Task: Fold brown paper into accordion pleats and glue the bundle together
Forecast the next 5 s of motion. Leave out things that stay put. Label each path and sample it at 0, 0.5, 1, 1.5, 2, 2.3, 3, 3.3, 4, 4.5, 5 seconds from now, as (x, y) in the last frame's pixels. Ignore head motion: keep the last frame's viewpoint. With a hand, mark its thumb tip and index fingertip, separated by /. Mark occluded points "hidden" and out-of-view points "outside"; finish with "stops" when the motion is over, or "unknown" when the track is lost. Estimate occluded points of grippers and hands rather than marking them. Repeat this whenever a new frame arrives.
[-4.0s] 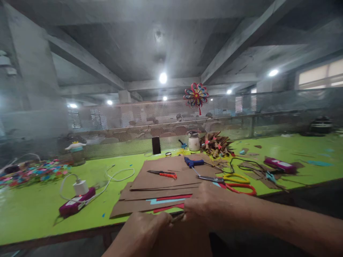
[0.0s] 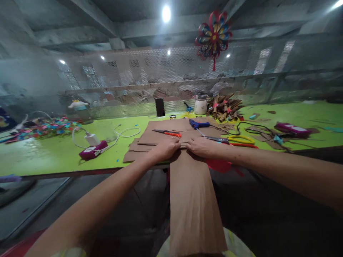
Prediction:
long brown paper strip with pleats: (193, 193) (199, 183) (194, 197) (191, 194) (191, 196) (189, 199) (192, 206) (189, 202) (244, 182) (210, 167) (184, 168)
left hand: (179, 150)/(178, 151) (189, 144)/(177, 150) (187, 152)/(179, 160) (182, 153)/(185, 154) (179, 161)/(178, 164) (178, 162)/(175, 169) (170, 177)/(160, 184) (154, 172)/(156, 177) (179, 138)/(177, 144) (174, 118)/(179, 122) unknown
right hand: (191, 150)/(190, 149) (191, 148)/(189, 147) (194, 155)/(194, 154) (195, 152)/(193, 153) (199, 156)/(202, 157) (197, 158)/(189, 160) (203, 168)/(217, 173) (217, 157)/(210, 168) (200, 149)/(176, 154) (196, 139)/(197, 143) (186, 145)/(183, 148)

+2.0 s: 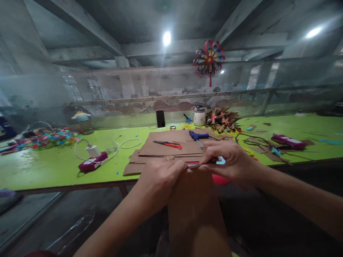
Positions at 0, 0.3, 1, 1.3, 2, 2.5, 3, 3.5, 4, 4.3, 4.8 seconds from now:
long brown paper strip with pleats: (196, 210) (194, 212) (198, 220) (194, 216) (246, 194) (213, 179) (187, 181) (189, 186) (194, 198) (195, 201) (192, 196)
left hand: (183, 173)/(182, 176) (182, 174)/(179, 181) (174, 190)/(164, 197) (159, 184)/(161, 189) (183, 150)/(181, 156) (177, 131)/(182, 134) unknown
right hand: (202, 167)/(205, 169) (201, 170)/(193, 172) (207, 180)/(220, 185) (219, 169)/(213, 180) (204, 162)/(183, 167) (198, 150)/(198, 154) (188, 156)/(184, 159) (186, 158)/(186, 160) (191, 160)/(190, 160) (193, 160)/(193, 161) (193, 159)/(192, 159)

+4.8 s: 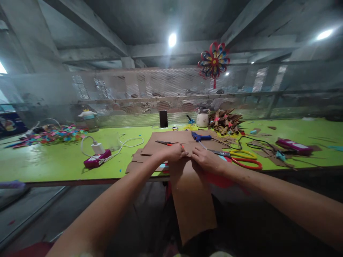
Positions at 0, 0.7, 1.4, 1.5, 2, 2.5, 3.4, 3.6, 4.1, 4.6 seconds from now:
long brown paper strip with pleats: (192, 196) (198, 200) (202, 194) (202, 196) (205, 197) (202, 204) (195, 202) (208, 201) (227, 189) (239, 199)
left hand: (189, 152)/(183, 157) (193, 163)/(192, 168) (189, 171)/(189, 177) (187, 172)/(188, 177) (188, 172)/(191, 172) (182, 177)/(183, 180) (172, 173)/(168, 179) (171, 168)/(175, 170) (197, 154)/(196, 156) unknown
right hand: (194, 160)/(194, 159) (198, 163)/(192, 161) (204, 165)/(206, 168) (204, 166)/(204, 169) (197, 167)/(197, 171) (204, 172)/(214, 175) (209, 169)/(208, 173) (211, 158)/(204, 162) (195, 163)/(187, 166) (197, 152)/(197, 154)

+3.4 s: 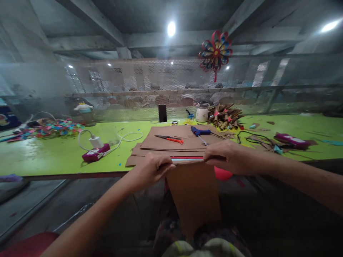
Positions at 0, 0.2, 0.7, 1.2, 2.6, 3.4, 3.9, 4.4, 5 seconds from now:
long brown paper strip with pleats: (195, 194) (208, 193) (228, 182) (240, 191) (195, 187) (198, 194) (199, 197) (204, 197) (208, 203)
left hand: (172, 167)/(168, 172) (171, 162)/(175, 163) (198, 148)/(196, 150) unknown
right hand: (209, 163)/(208, 166) (213, 151)/(205, 155) (196, 156)/(188, 159) (198, 146)/(198, 148) (188, 154)/(186, 155) (194, 155)/(193, 156) (193, 156)/(193, 156) (200, 155)/(200, 157) (208, 165)/(208, 168)

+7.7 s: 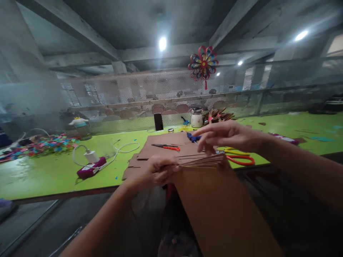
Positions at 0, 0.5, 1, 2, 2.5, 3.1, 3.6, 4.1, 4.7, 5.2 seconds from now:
long brown paper strip with pleats: (217, 203) (205, 206) (193, 201) (196, 203) (194, 207) (195, 206) (191, 197) (198, 196) (200, 186) (194, 164)
left hand: (180, 168)/(174, 179) (196, 167)/(197, 168) (180, 165)/(179, 167) (173, 165)/(173, 168) (169, 166)/(169, 169) (176, 161)/(171, 168) unknown
right hand: (211, 145)/(192, 141) (202, 170)/(194, 170) (183, 164)/(186, 165) (185, 163)/(186, 165) (187, 165)/(186, 165) (187, 166)/(185, 165) (191, 167)/(185, 165) (193, 166)/(194, 167) (198, 157)/(198, 157) (194, 141)/(193, 139)

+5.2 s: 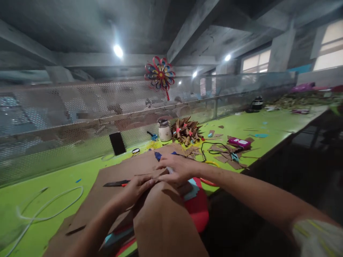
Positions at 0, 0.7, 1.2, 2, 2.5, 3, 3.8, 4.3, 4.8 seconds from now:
long brown paper strip with pleats: (165, 220) (161, 205) (161, 197) (162, 219) (164, 218) (166, 216) (163, 218) (157, 204) (159, 212)
left hand: (159, 181)/(163, 185) (152, 187)/(155, 194) (154, 191)/(155, 192) (149, 187)/(147, 194) (152, 188)/(146, 198) (150, 190)/(143, 198) (140, 183)/(142, 189) (150, 195)/(153, 201) (138, 175)/(149, 181)
right hand: (161, 180)/(160, 174) (155, 184)/(159, 190) (156, 186)/(157, 188) (153, 189)/(155, 188) (156, 188)/(161, 191) (162, 180)/(167, 183) (163, 164)/(161, 170) (154, 193)/(152, 191) (155, 191)/(160, 194)

